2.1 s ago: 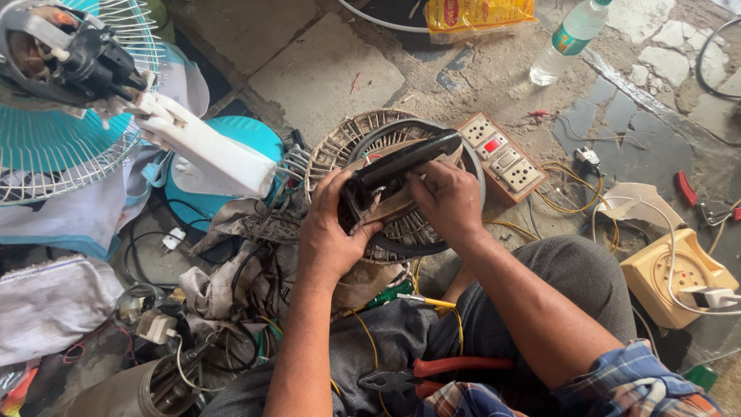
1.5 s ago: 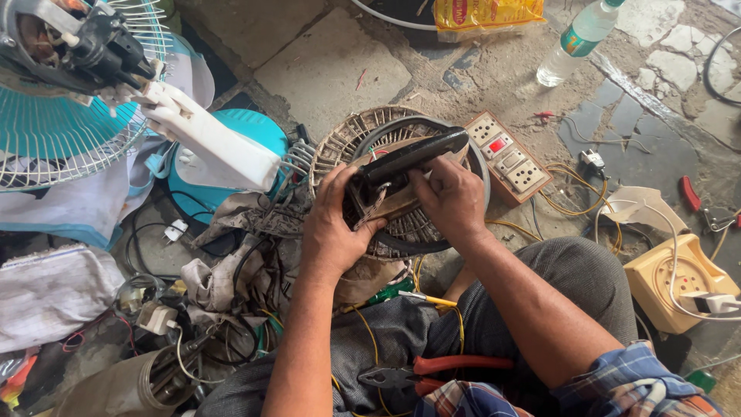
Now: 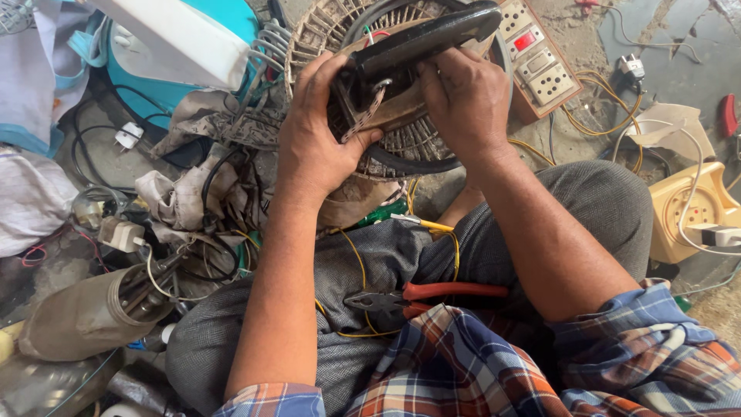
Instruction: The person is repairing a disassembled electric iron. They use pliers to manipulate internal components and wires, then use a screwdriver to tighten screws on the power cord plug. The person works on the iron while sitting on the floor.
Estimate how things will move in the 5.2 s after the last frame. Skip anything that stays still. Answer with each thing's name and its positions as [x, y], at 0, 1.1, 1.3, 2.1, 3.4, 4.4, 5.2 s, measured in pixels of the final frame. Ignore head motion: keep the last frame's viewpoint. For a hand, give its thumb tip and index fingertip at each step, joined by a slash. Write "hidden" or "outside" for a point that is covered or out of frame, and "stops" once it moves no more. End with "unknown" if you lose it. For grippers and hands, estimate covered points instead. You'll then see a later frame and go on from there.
electric iron with black handle: [411, 67] [406, 83] [402, 82] [400, 56] [409, 57] [413, 52] [410, 49]
large red-handled pliers: [415, 301] [415, 301] [415, 301] [396, 298] [512, 19] [520, 19] [512, 24]
left hand: [385, 137]/[344, 55] [386, 136]/[342, 58] [387, 136]/[342, 60] [369, 121]/[314, 31] [396, 125]/[327, 23] [399, 115]/[332, 18] [400, 115]/[330, 17]
right hand: [422, 65]/[426, 60] [434, 69]/[436, 65] [433, 68]/[435, 63] [434, 358]/[406, 317] [594, 64]/[511, 19] [580, 62]/[513, 18] [576, 74]/[514, 23]

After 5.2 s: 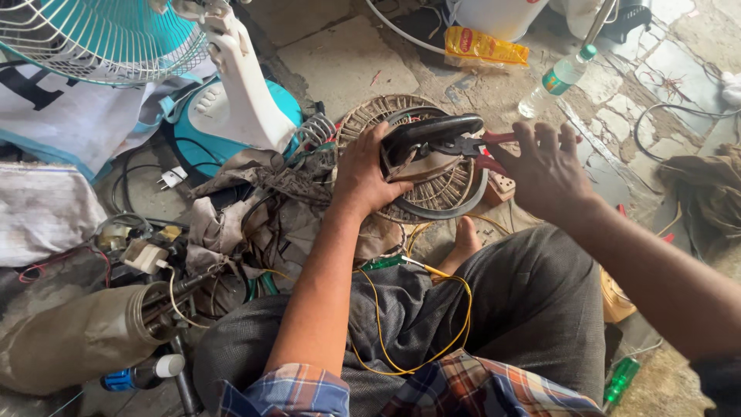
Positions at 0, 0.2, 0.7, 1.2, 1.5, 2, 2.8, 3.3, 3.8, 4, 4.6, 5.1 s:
right hand: [518, 173]/[485, 144] [516, 159]/[486, 142] [497, 181]/[480, 155] [497, 190]/[479, 157] [517, 160]/[482, 142] [503, 186]/[477, 153] [515, 156]/[480, 140] [488, 195]/[473, 167] [497, 179]/[478, 154] [490, 187]/[477, 156] [504, 162]/[478, 144] [509, 168]/[477, 147]

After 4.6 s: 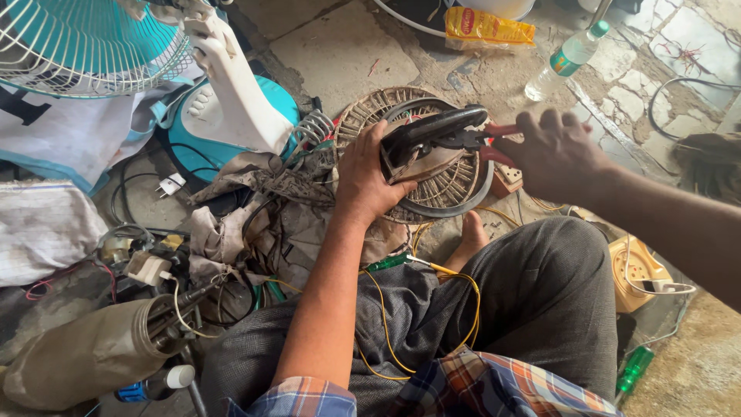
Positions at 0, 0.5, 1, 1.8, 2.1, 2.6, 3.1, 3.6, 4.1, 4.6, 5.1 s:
electric iron with black handle: [430, 144] [431, 145] [434, 144] [422, 157] [423, 163] [442, 150] [333, 149] [347, 144] [362, 152] [378, 153] [397, 166]
large red-handled pliers: [484, 140] [483, 143] [484, 148] [500, 138] [499, 132] [538, 101] [472, 180] [438, 108] [445, 112] [455, 152] [475, 161]
left hand: [416, 186]/[384, 120] [415, 187]/[386, 121] [420, 187]/[389, 119] [391, 150]/[361, 115] [364, 140]/[366, 144] [374, 156]/[459, 150] [295, 190]/[331, 159] [315, 193]/[347, 161] [320, 195]/[358, 165] [344, 199]/[375, 172] [354, 209]/[389, 180]
right hand: [511, 156]/[483, 138] [516, 162]/[482, 141] [511, 174]/[501, 145] [487, 165]/[476, 133] [498, 147]/[496, 128] [546, 152]/[521, 101] [499, 201]/[477, 179] [474, 108]/[437, 103] [462, 128]/[452, 99] [467, 181]/[463, 150] [483, 169]/[472, 142]

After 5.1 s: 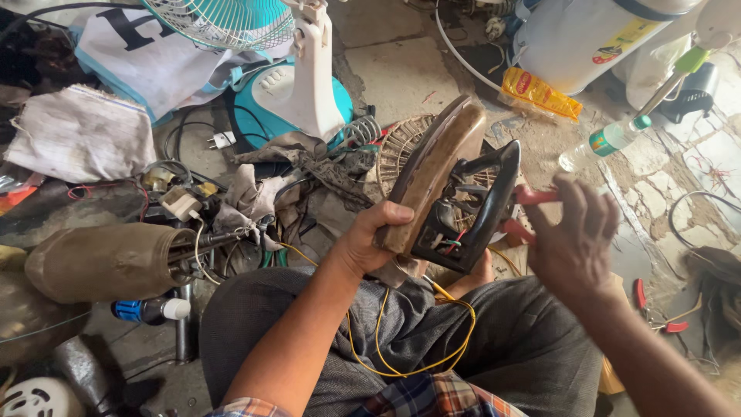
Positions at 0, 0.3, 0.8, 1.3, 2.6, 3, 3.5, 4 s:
electric iron with black handle: [452, 189] [453, 198] [451, 208] [454, 202] [460, 222] [456, 224] [424, 181] [410, 187]
large red-handled pliers: [514, 211] [525, 200] [521, 207] [516, 226] [524, 225] [518, 236] [515, 289] [416, 361]
left hand: [403, 211]/[437, 200] [403, 214]/[439, 211] [408, 210]/[441, 210] [410, 215]/[439, 213] [416, 218]/[445, 222] [416, 218]/[444, 222] [399, 198]/[422, 196] [404, 192]/[389, 172]
right hand: [519, 221]/[517, 194] [564, 211]/[547, 194] [561, 219]/[545, 201] [529, 251]/[525, 217] [560, 237]/[546, 220] [554, 258]/[541, 232] [509, 329]/[507, 299] [435, 394]/[432, 374]

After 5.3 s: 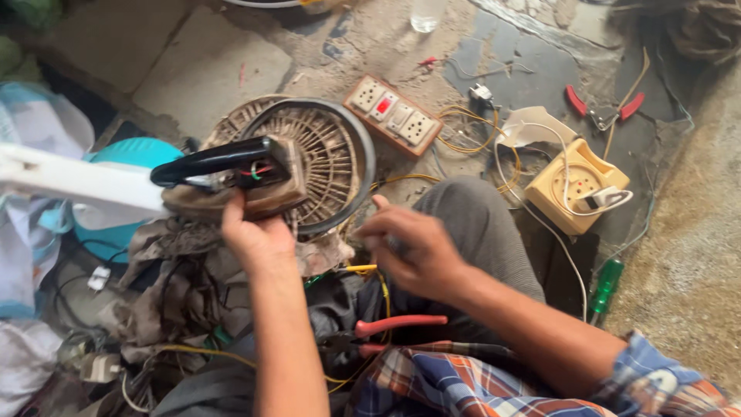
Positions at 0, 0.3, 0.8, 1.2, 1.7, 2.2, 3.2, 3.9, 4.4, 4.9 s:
electric iron with black handle: [235, 180] [240, 176] [220, 198] [229, 140] stops
large red-handled pliers: [368, 336] [368, 336] [368, 336] [368, 336] [368, 336] [368, 336] [368, 336] [360, 320] [342, 319] [343, 311]
small yellow screwdriver: hidden [517, 217] [517, 217] hidden hidden hidden [350, 206] hidden hidden hidden
dirty beige rags: [191, 278] [191, 278] [191, 278] [191, 278] [191, 278] [191, 278] [208, 277] outside [119, 331] outside
left hand: [235, 189]/[235, 170] [244, 192]/[249, 193] [224, 225]/[229, 254] [300, 289]/[289, 298] [323, 231]/[309, 228] [297, 265]/[281, 251] [226, 327]/[217, 316] outside [132, 315]/[88, 323] outside
right hand: [379, 238]/[367, 230] [593, 129]/[597, 116] [480, 189]/[480, 180] [464, 208]/[457, 198] [492, 160]/[488, 136] [446, 158]/[443, 128] [328, 187]/[339, 188] [317, 319]/[321, 306] [321, 308]/[322, 291] [318, 297]/[323, 287]

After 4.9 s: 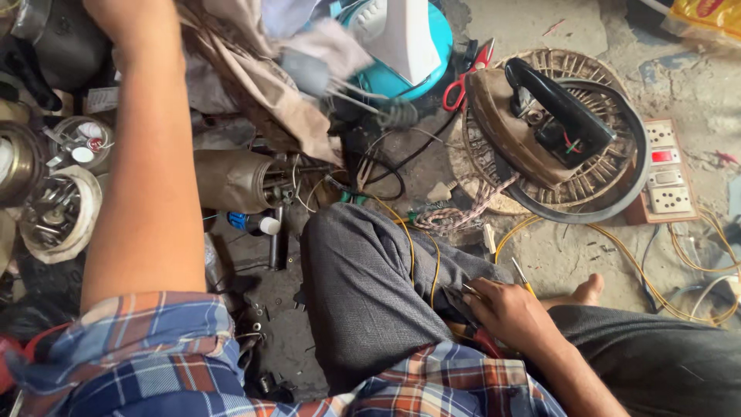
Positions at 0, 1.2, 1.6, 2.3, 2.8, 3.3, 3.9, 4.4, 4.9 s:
small yellow screwdriver: hidden [632, 168] [639, 229] [704, 247] [660, 246] [658, 190] [623, 165] [601, 171] [616, 167]
white plug on braided cord: [489, 237] [489, 237] [489, 237] [475, 252] [477, 256] [508, 225] [528, 165] [545, 165] [546, 163]
dirty beige rags: [261, 75] [253, 92] stops
round beige slatted stand: [546, 134] [541, 111] [525, 138] [537, 134] stops
left hand: outside [462, 91]/[465, 81] [462, 106]/[455, 85] [475, 271]/[468, 267] [467, 261]/[466, 251] [496, 239]/[501, 220] [536, 176]/[532, 163] [550, 183]/[542, 158] [546, 183]/[536, 143]
right hand: [468, 301]/[475, 296] [600, 170]/[600, 172] [615, 176]/[614, 175] [684, 255]/[699, 261] [643, 255]/[655, 253] [626, 206]/[639, 201] [598, 164]/[591, 172] [567, 176]/[561, 184] [583, 162]/[576, 174]

